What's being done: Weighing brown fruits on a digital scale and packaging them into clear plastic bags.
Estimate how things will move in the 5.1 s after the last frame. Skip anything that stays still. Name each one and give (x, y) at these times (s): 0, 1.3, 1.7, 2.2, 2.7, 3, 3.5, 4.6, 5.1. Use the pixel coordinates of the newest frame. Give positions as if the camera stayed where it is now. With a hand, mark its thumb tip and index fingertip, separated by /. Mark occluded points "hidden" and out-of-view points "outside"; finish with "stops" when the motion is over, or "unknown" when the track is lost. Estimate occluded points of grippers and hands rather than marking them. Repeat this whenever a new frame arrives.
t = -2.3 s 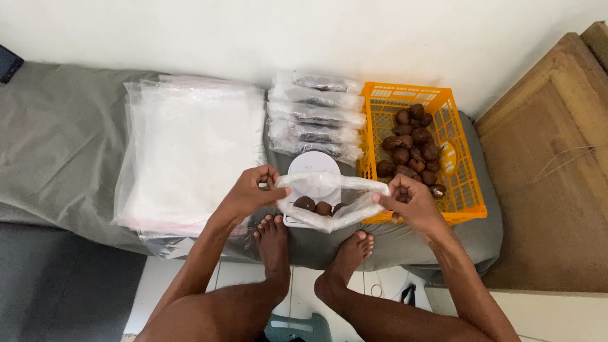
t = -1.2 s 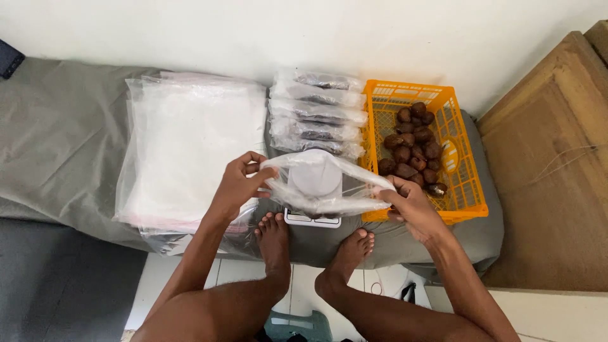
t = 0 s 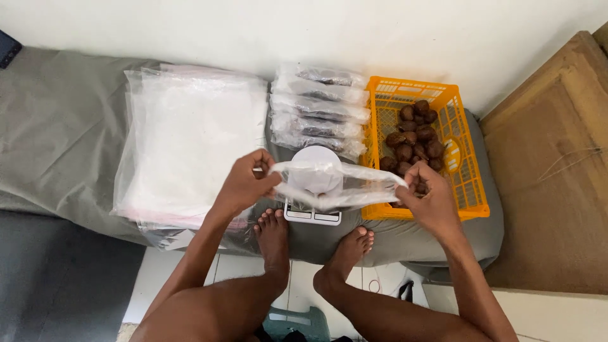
clear plastic bag with three brown fruits: (331, 188) (332, 184) (337, 190) (335, 187) (331, 172) (332, 177) (333, 165) (328, 169) (330, 170)
left hand: (283, 174)/(275, 172) (276, 162)/(274, 168) (284, 180)/(288, 171) (264, 171)/(262, 165) (264, 155)/(263, 149) (272, 150)/(269, 152) (285, 149)/(278, 148) (256, 161)/(252, 156) (261, 145)/(258, 137)
right hand: (397, 188)/(408, 189) (406, 183)/(403, 178) (397, 189)/(402, 188) (420, 185)/(428, 184) (406, 181)/(407, 175) (408, 176)/(412, 174) (383, 171)/(389, 181) (402, 179)/(408, 179) (411, 168)/(412, 161)

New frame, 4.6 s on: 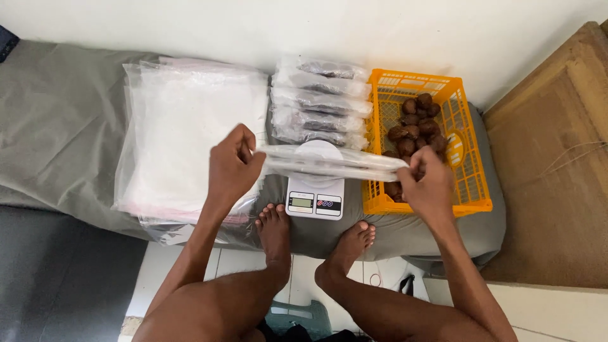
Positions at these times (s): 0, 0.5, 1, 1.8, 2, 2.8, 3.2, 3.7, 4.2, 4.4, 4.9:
clear plastic bag with three brown fruits: (330, 163) (332, 164) (327, 156) (327, 167) (326, 163) (330, 160) (334, 159) (330, 168) (337, 152) (337, 167) (336, 139)
left hand: (257, 156)/(252, 151) (262, 139)/(259, 131) (264, 150)/(261, 145) (290, 178)/(285, 173) (270, 166)/(266, 160) (269, 154)/(274, 141) (280, 158)/(280, 147) (284, 171)/(279, 164) (250, 140)/(254, 131) (247, 132)/(256, 119) (256, 120)/(259, 112)
right hand: (405, 173)/(411, 173) (414, 162)/(415, 155) (390, 172)/(394, 171) (364, 181)/(369, 180) (385, 175)/(392, 174) (398, 173)/(389, 156) (390, 165)/(385, 160) (387, 179)/(392, 177) (432, 161)/(432, 144) (447, 160)/(436, 145) (432, 154)/(431, 136)

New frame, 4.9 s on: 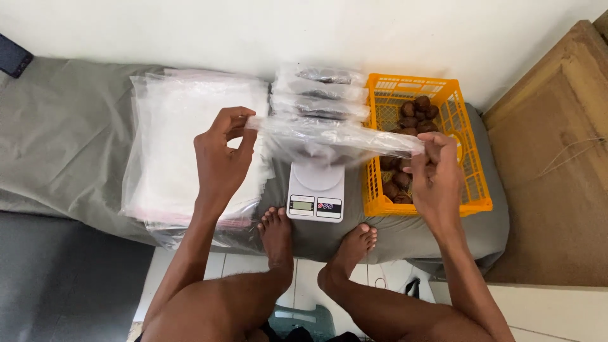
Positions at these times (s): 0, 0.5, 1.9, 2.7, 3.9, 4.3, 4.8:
clear plastic bag with three brown fruits: (328, 141) (327, 146) (331, 143) (330, 150) stops
left hand: (251, 125)/(254, 117) (271, 159)/(261, 150) (271, 161)/(282, 148) (258, 156)/(256, 160) (259, 147)/(258, 140) (240, 132)/(249, 119) (249, 121)/(252, 117)
right hand: (422, 153)/(420, 136) (394, 164)/(400, 163) (401, 157)/(398, 159) (411, 161)/(412, 158) (409, 156)/(407, 149) (444, 156)/(430, 140) (428, 154)/(432, 131)

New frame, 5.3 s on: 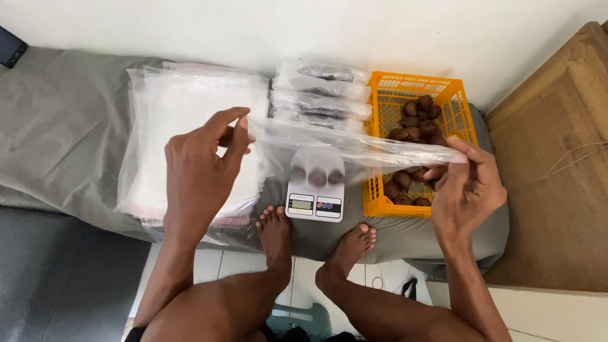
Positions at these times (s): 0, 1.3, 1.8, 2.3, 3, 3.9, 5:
clear plastic bag with three brown fruits: (337, 152) (339, 181) (334, 139) (311, 180) (307, 191) (335, 168) (332, 168)
left hand: (244, 126)/(249, 117) (248, 113)/(257, 117) (248, 104)/(256, 107) (233, 149)/(241, 162) (257, 164)/(264, 154) (267, 124)/(279, 128) (274, 133)/(278, 125)
right hand: (464, 154)/(452, 141) (475, 159)/(461, 148) (441, 150)/(430, 138) (411, 191)/(398, 201) (349, 165)/(344, 152) (382, 151)/(386, 157) (373, 160)/(372, 154)

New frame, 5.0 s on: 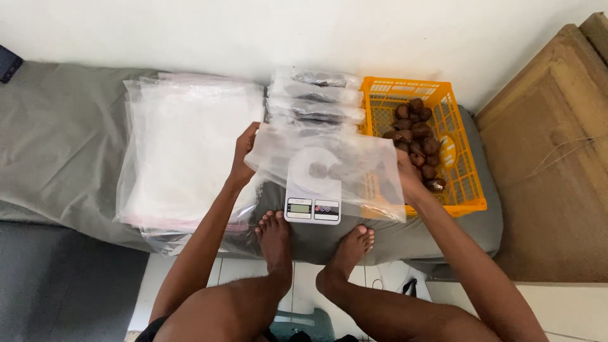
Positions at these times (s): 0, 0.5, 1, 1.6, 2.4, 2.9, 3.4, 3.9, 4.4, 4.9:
clear plastic bag with three brown fruits: (328, 171) (335, 177) (341, 177) (351, 176) (316, 182) (316, 182) (318, 181) (315, 181) (313, 196) (312, 179)
left hand: (270, 138)/(273, 130) (295, 143)/(300, 133) (309, 137)/(318, 124) (322, 135)/(314, 128) (252, 142)/(251, 154) (256, 148)/(254, 160) (255, 143)/(257, 159) (257, 146)/(258, 159) (262, 167)/(263, 151) (252, 153)/(261, 154)
right hand: (367, 162)/(366, 156) (361, 161)/(358, 155) (360, 159)/(357, 156) (374, 155)/(370, 157) (367, 140)/(355, 155) (381, 145)/(365, 150) (377, 143)/(363, 144) (370, 145)/(356, 150) (352, 174)/(358, 159) (370, 175)/(360, 159)

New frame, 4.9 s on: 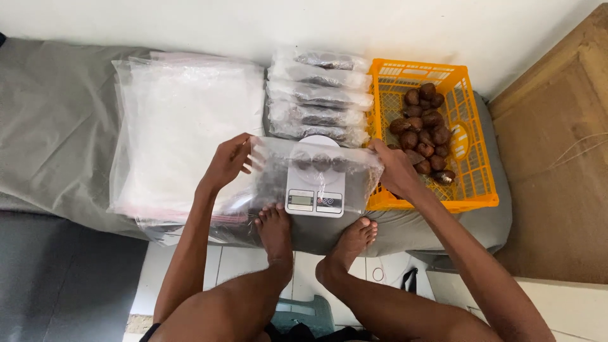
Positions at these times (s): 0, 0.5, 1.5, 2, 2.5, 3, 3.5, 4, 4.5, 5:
clear plastic bag with three brown fruits: (315, 171) (313, 173) (317, 177) (314, 180) (313, 170) (318, 183) (318, 186) (305, 189) (241, 136) (202, 148)
left hand: (251, 142)/(260, 144) (246, 138)/(260, 140) (271, 150)/(269, 135) (267, 157)/(268, 143) (261, 144)/(261, 139) (264, 154)/(259, 150) (271, 159)/(273, 148) (251, 159)/(255, 155) (182, 109)/(186, 103) (150, 139)/(150, 132)
right hand: (377, 168)/(367, 151) (368, 166)/(368, 152) (370, 155)/(366, 147) (364, 164)/(370, 153) (374, 155)/(376, 149) (375, 160)/(383, 147) (376, 165)/(379, 160) (363, 165)/(368, 166) (291, 112)/(292, 104) (248, 124)/(245, 117)

